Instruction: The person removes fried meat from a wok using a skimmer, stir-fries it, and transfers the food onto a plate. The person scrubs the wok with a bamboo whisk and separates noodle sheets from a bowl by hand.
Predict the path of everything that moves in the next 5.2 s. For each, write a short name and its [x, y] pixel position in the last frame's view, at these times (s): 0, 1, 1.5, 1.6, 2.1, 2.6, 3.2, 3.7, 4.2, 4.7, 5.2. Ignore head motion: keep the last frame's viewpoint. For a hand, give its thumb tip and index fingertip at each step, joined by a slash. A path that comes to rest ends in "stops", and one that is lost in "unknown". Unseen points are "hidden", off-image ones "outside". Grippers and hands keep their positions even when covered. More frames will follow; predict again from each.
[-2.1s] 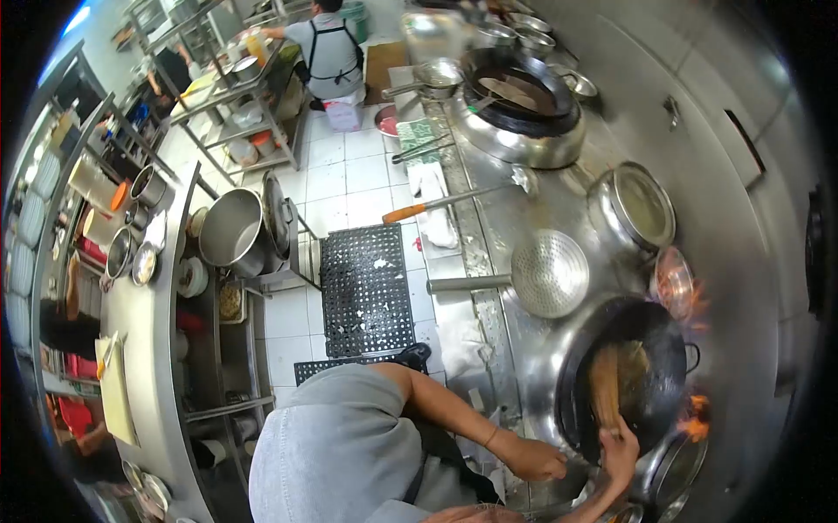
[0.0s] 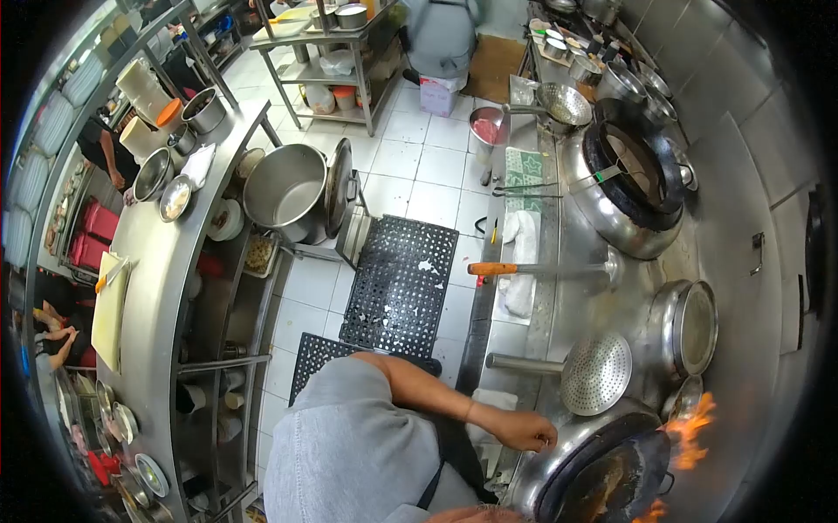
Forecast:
bamboo whisk: [601, 497] [598, 493] [580, 516] [604, 514] [610, 498] [589, 494] [608, 496] [600, 490] [619, 482] [618, 469] [569, 522]
white cloth: [492, 405] [492, 405] [492, 405] [492, 405] [492, 405] [492, 405] [492, 405] [492, 405] [492, 405] [494, 431] [519, 399]
left hand: [541, 448]/[547, 448] [534, 508]/[537, 514] [541, 488]/[544, 489] [548, 498]/[552, 499] [536, 501]/[564, 505] [538, 490]/[562, 488] [531, 450]/[556, 441] [512, 436]/[535, 419] [491, 446]/[521, 422] [495, 444]/[513, 427] [550, 393]/[557, 414]
right hand: [576, 522]/outside [580, 505]/[589, 508] [583, 521]/[591, 522] outside [589, 509]/[599, 510] [579, 510]/[589, 514] [587, 508]/[595, 513] [582, 504]/[589, 506] [599, 497]/[610, 499] [596, 489]/[610, 486] outside

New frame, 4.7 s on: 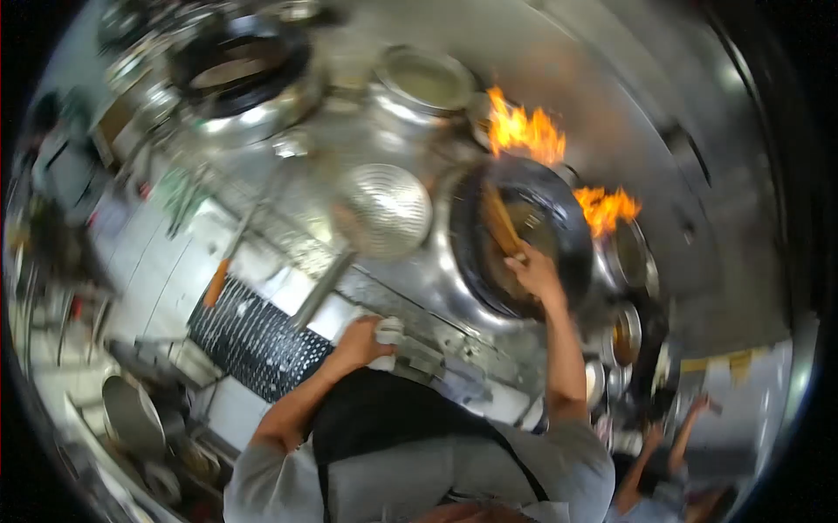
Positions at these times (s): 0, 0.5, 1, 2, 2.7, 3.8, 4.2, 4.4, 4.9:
black wok: [530, 231] [530, 231] [530, 231] [530, 243] [530, 251] [560, 250] [583, 267] [550, 250] [532, 246]
bamboo whisk: [503, 228] [538, 295] [558, 201] [574, 299] [572, 305] [591, 304] [555, 273] [525, 325] [648, 226]
white cloth: [386, 340] [350, 317] [409, 326] [489, 299] [493, 314] [498, 317] [520, 340] [486, 320] [498, 309]
left hand: [394, 350]/[385, 324] [332, 299]/[373, 291] [409, 332]/[415, 310] [489, 280]/[491, 281] [490, 291]/[492, 297] [495, 310]/[493, 297] [515, 330]/[509, 297] [484, 313]/[485, 297] [497, 300]/[500, 305]
right hand: [510, 260]/[519, 242] [555, 321]/[565, 304] [545, 225]/[561, 224] [567, 346]/[587, 330] [563, 347]/[582, 336] [587, 342]/[599, 332] [541, 317]/[559, 303] [519, 369]/[536, 351] [614, 250]/[638, 241]

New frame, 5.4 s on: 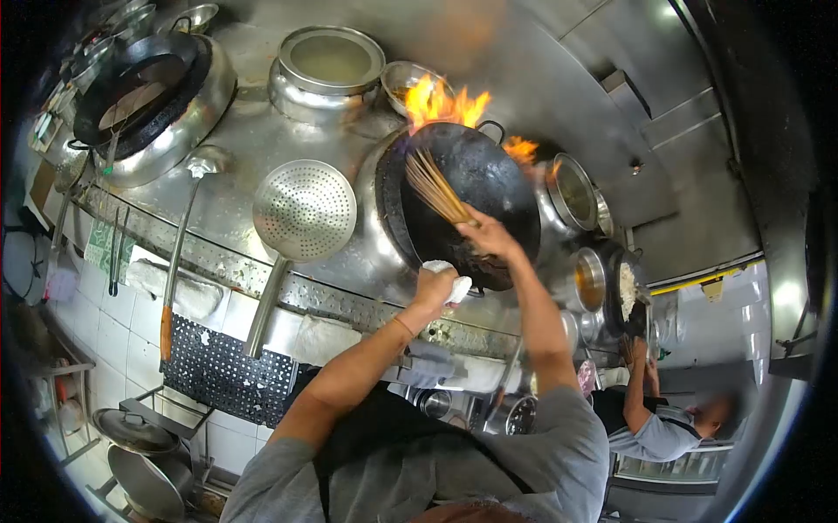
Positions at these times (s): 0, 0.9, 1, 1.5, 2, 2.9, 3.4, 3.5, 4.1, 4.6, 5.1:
bamboo whisk: [440, 192] [444, 230] [499, 216] [496, 175] [529, 239] [494, 333] stops
white cloth: [448, 280] [447, 279] [447, 278] [445, 276] [445, 276] [440, 275] [434, 276] [434, 276] [434, 274] [439, 275] [325, 351]
steel ladle with dark wooden handle: [511, 363] [511, 363] [511, 363] [511, 363] [511, 363] [523, 354] [608, 246] [605, 235] [624, 225] [575, 259] [613, 222]
left hand: [456, 272]/[459, 278] [455, 270]/[458, 275] [453, 270]/[456, 274] [452, 269]/[456, 274] [452, 267]/[455, 273] [445, 265]/[449, 270] [441, 264]/[444, 268] [441, 264]/[444, 267] [442, 262]/[445, 266] [447, 268]/[450, 271] [340, 353]/[331, 331]
right hand: [459, 227]/[465, 208] [478, 259]/[481, 239] [504, 239]/[513, 218] [491, 200]/[508, 188] [532, 265]/[546, 249] [501, 384]/[504, 383] [593, 254]/[589, 261] [589, 242]/[587, 247] [633, 228]/[633, 226] [595, 278]/[586, 277] [605, 244]/[607, 240]

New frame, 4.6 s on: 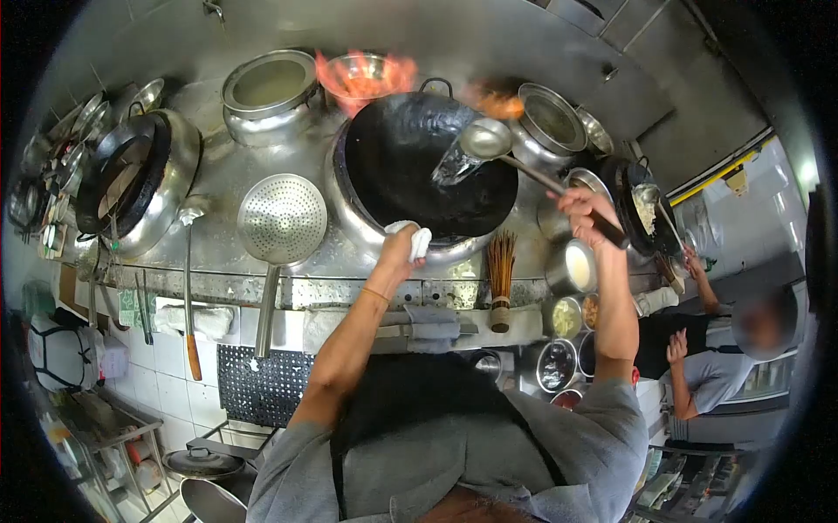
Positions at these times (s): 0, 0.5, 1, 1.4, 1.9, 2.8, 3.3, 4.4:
white cloth: [412, 238] [323, 336] [310, 354] [355, 319] [362, 315] [366, 335] stops
steel ladle with dark wooden handle: [537, 177] [592, 128] [582, 133] [574, 139] [516, 184] [596, 155] [526, 225] [573, 328]
left hand: [416, 228]/[421, 230] [332, 334]/[323, 317] [326, 353]/[309, 341] [366, 330]/[349, 307] [376, 332]/[352, 303] [357, 333]/[353, 329] [455, 243]/[436, 249] [447, 242]/[428, 245]
right hand: [571, 191]/[559, 193] [585, 156]/[589, 151] [603, 129]/[606, 129] [615, 135]/[590, 137] [540, 214]/[535, 214] [585, 150]/[584, 153] [513, 244]/[515, 227] [514, 337]/[526, 322]

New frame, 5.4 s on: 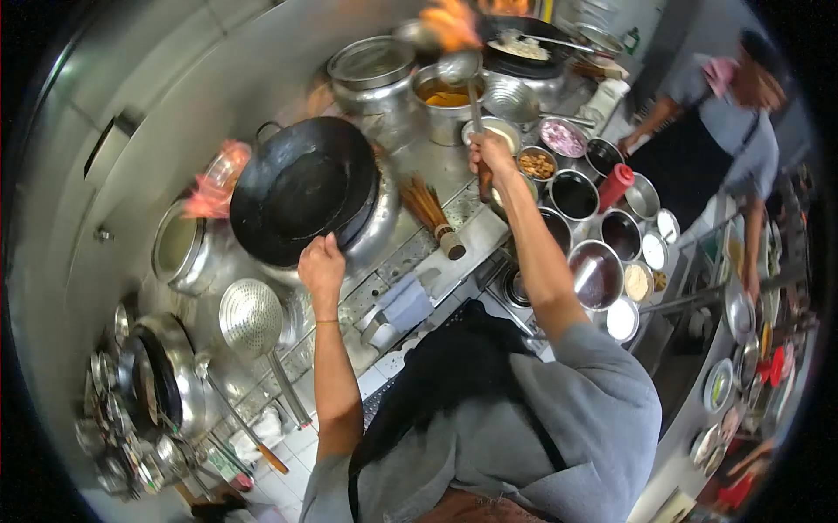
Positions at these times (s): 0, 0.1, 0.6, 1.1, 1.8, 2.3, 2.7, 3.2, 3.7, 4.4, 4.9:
steel ladle with dark wooden handle: [474, 118] [465, 120] [363, 204] [410, 214] [574, 261] [585, 256] [527, 234] [348, 209] [327, 219] [475, 249] [475, 249]
left hand: [331, 235]/[327, 248] [332, 235]/[328, 248] [332, 235]/[328, 250] [329, 237]/[325, 253] [330, 237]/[323, 250] [329, 239]/[324, 252] [329, 248]/[324, 243] [328, 259]/[319, 243] [324, 262]/[320, 245] [336, 239]/[328, 239] [322, 227]/[311, 230]
right hand: [471, 136]/[472, 139] [465, 141]/[465, 142] [397, 245]/[391, 217] [438, 278]/[437, 251] [556, 295]/[565, 281] [565, 288]/[565, 284] [534, 288]/[531, 273] [355, 236]/[356, 235] [350, 244]/[349, 239] [483, 285]/[485, 265] [571, 365]/[573, 358]

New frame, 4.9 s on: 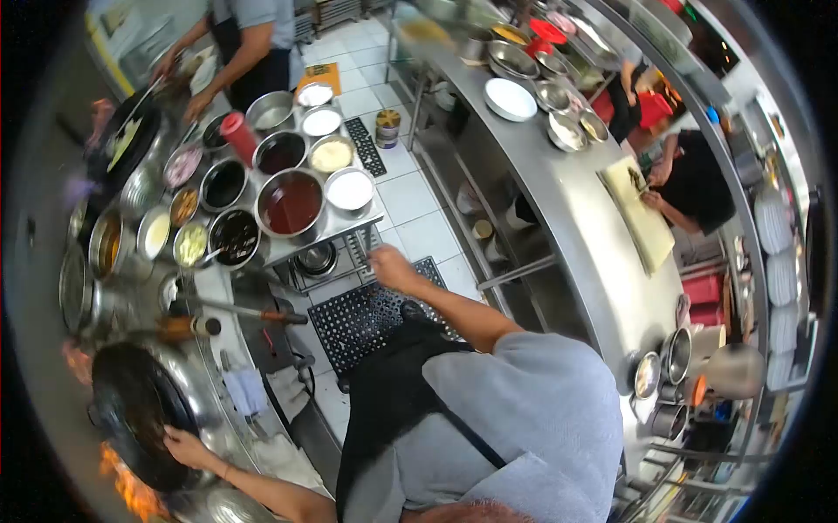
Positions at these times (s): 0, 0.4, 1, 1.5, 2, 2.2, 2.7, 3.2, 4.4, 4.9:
steel bowl of noodle sheets: [567, 132] [567, 132] [547, 166] [406, 259] [296, 427] [292, 480] [275, 503] [234, 500] outside outside
handful of white noodle sheets: hidden hidden hidden [400, 255] [304, 392] [293, 427] [275, 459] [247, 475] [139, 452] [164, 481]
left hand: [164, 427]/[168, 434] [169, 434]/[159, 442] [403, 251]/[401, 248] [383, 286]/[379, 282] [321, 423]/[320, 427] [314, 467]/[317, 470] [303, 490]/[306, 492] [270, 496]/[271, 497] [266, 522]/[261, 518] outside
right hand: [374, 260]/[369, 255] [519, 159]/[527, 151] [539, 194]/[552, 194] [447, 264]/[446, 253] [301, 398]/[287, 388] [294, 438]/[290, 431] [263, 469]/[259, 468] [246, 480]/[226, 476] [139, 469]/[125, 452] outside/[213, 521]

